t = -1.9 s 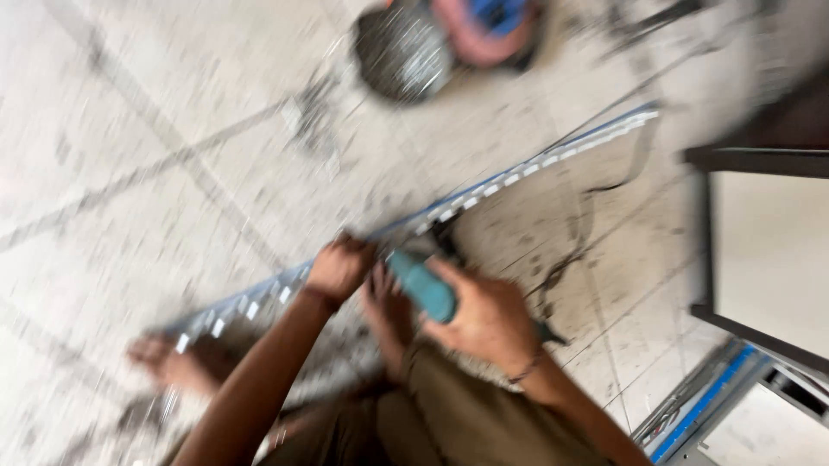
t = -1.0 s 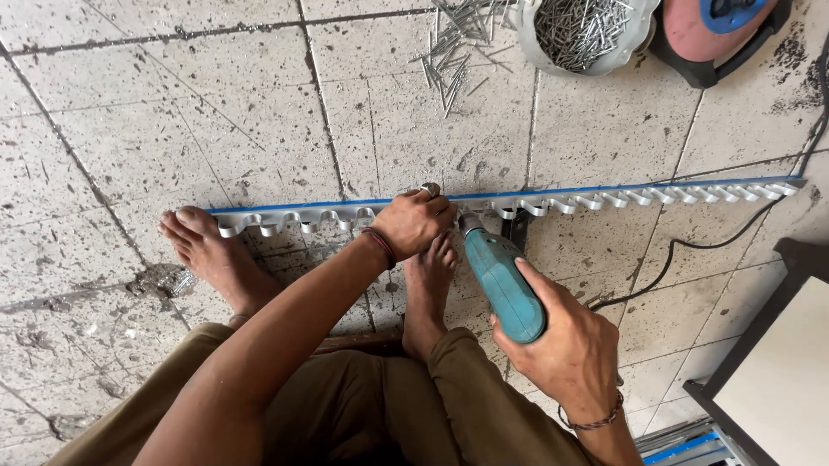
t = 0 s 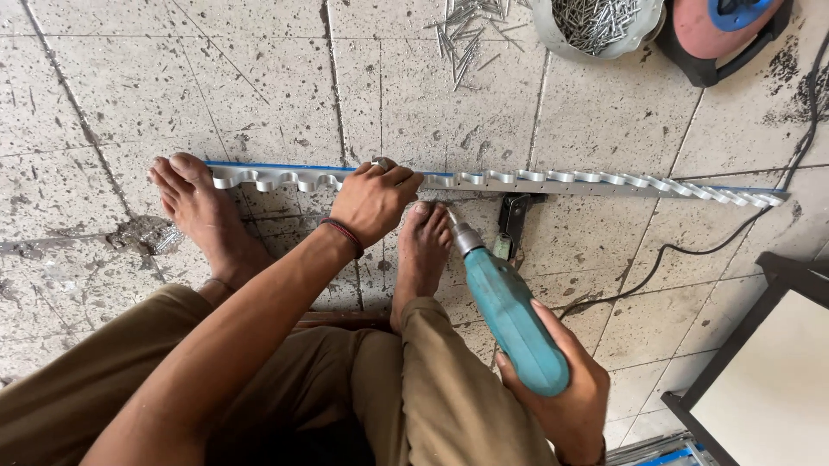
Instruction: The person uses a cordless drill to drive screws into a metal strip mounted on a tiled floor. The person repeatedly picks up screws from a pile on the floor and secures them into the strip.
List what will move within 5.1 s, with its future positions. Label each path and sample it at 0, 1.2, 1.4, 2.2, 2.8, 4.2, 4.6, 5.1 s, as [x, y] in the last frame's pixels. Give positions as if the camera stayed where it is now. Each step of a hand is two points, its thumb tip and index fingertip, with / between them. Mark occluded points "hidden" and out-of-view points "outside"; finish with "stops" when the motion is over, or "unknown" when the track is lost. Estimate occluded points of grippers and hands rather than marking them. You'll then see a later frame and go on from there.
teal electric drill: [512, 317] [480, 258] [479, 256] [473, 252] [461, 244] [464, 240] [469, 238] [468, 232]
right hand: [500, 356]/[540, 305] [474, 296]/[498, 243] [473, 294]/[497, 240] [467, 292]/[491, 235] [455, 296]/[468, 224] [461, 298]/[467, 220] [475, 291]/[468, 219] [483, 280]/[471, 217]

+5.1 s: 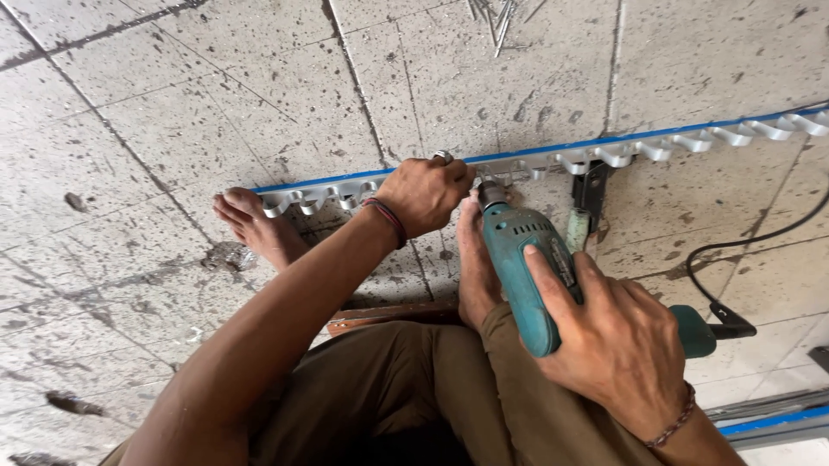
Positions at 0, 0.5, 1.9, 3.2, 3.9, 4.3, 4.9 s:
teal electric drill: [527, 265] [522, 265] [489, 288] [451, 290] [455, 287] [454, 276] [545, 336]
long wavy metal strip with blue-edged rail: [563, 158] [525, 166] [465, 200] [469, 192] [473, 190] [480, 188] [476, 213]
left hand: [456, 183]/[468, 171] [466, 181]/[459, 177] [423, 191]/[422, 198] [422, 190]/[423, 193] [418, 190]/[424, 191] [420, 191]/[424, 191] [417, 209]/[414, 202]
right hand: [549, 318]/[529, 251] [530, 300]/[535, 251] [494, 320]/[502, 273] [473, 326]/[444, 276] [474, 330]/[451, 273] [480, 322]/[449, 266] [541, 389]/[580, 327]

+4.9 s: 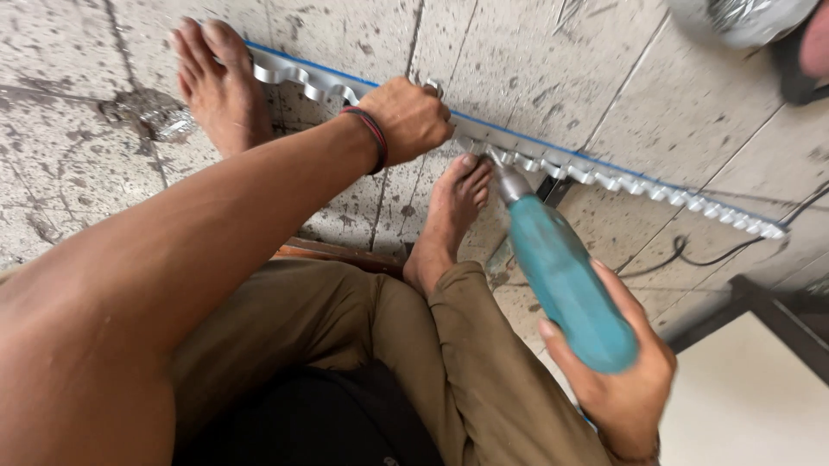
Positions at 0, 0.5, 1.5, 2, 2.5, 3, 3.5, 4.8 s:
teal electric drill: [563, 274] [749, 447] [457, 203] [440, 175] [441, 172] [448, 188] stops
long wavy metal strip with blue-edged rail: [518, 150] [516, 170] [520, 109] [520, 111] [525, 117] [523, 108] [518, 107] [496, 93]
left hand: [423, 140]/[424, 131] [330, 112]/[326, 98] [394, 106]/[407, 104] [401, 110]/[399, 112] [403, 123]/[399, 109] [402, 123]/[399, 107] [403, 121]/[394, 109] [387, 105]/[382, 104]
right hand: [545, 323]/[603, 269] outside [439, 248]/[483, 189] [425, 232]/[452, 151] [434, 219]/[452, 145] [436, 283]/[450, 159] [457, 256]/[447, 159] [441, 241]/[462, 175]

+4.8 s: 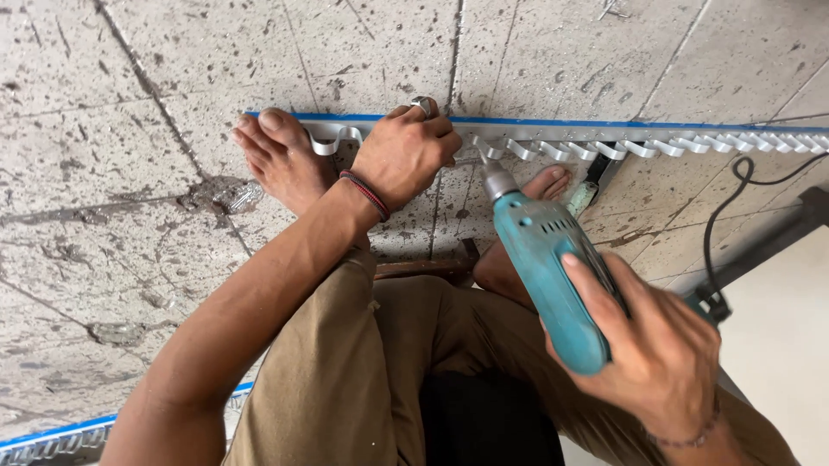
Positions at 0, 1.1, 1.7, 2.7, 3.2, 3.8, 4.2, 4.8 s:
teal electric drill: [547, 269] [485, 255] [488, 257] [494, 255] [504, 241] [484, 252] [483, 251] [484, 237]
long wavy metal strip with blue-edged rail: [570, 140] [548, 143] [551, 142] [558, 141] [551, 147] [547, 149] [547, 147] [547, 139]
left hand: [449, 152]/[443, 151] [403, 140]/[417, 139] [410, 147]/[431, 133] [410, 149]/[429, 136] stops
right hand: [550, 314]/[567, 261] [486, 296]/[496, 249] [493, 297]/[499, 251] [489, 296]/[514, 246] [509, 281]/[518, 228] [530, 302]/[478, 238] [528, 296]/[478, 239] [503, 298]/[474, 231]

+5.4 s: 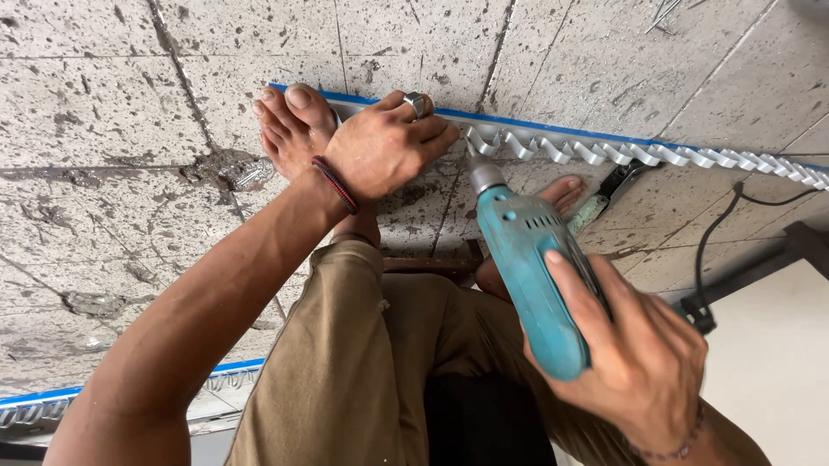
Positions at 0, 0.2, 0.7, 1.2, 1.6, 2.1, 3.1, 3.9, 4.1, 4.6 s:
teal electric drill: [531, 269] [533, 311] [492, 271] [489, 260] [480, 264] [466, 268] [446, 266] [456, 266] stops
left hand: [438, 139]/[450, 128] [412, 136]/[434, 116] [414, 137]/[424, 127] [427, 122]/[410, 131] [418, 121]/[398, 123] [411, 148]/[412, 129] [384, 137]/[385, 148] [377, 144]/[384, 146] [411, 153]/[389, 148] [410, 153]/[387, 150]
right hand: [530, 318]/[552, 260] [523, 353]/[565, 305] [483, 312]/[514, 267] [481, 304]/[510, 254] [491, 307]/[496, 256] [497, 311]/[461, 256] [461, 301]/[428, 253] [472, 296]/[439, 251] [478, 300]/[447, 255] [487, 310]/[451, 252]

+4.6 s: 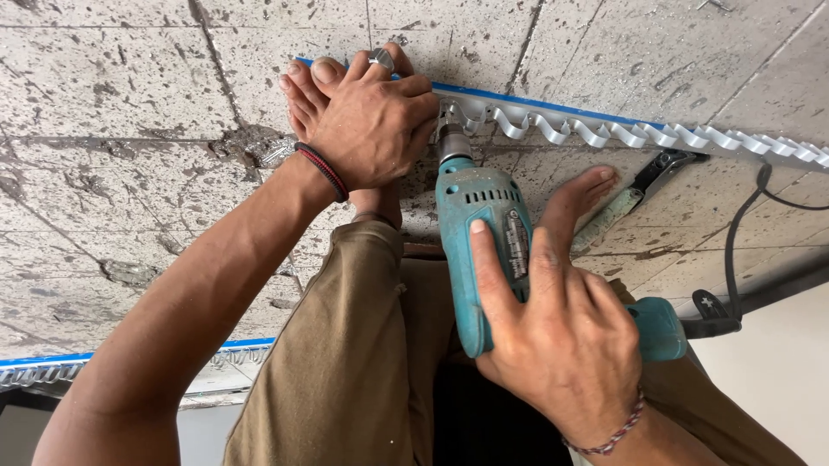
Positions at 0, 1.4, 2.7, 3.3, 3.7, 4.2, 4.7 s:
teal electric drill: [482, 243] [483, 289] [436, 246] [410, 248] [403, 246] stops
long wavy metal strip with blue-edged rail: [622, 131] [595, 115] [607, 126] stops
left hand: [438, 124]/[413, 122] [384, 105]/[392, 84] [377, 96]/[379, 104] [383, 104]/[386, 97] [381, 105]/[381, 100] [381, 110]/[387, 95] [381, 104]/[388, 94]
right hand: [514, 288]/[478, 223] [479, 332]/[508, 279] [467, 301]/[435, 228] [431, 291]/[395, 229] [418, 288]/[387, 228] stops

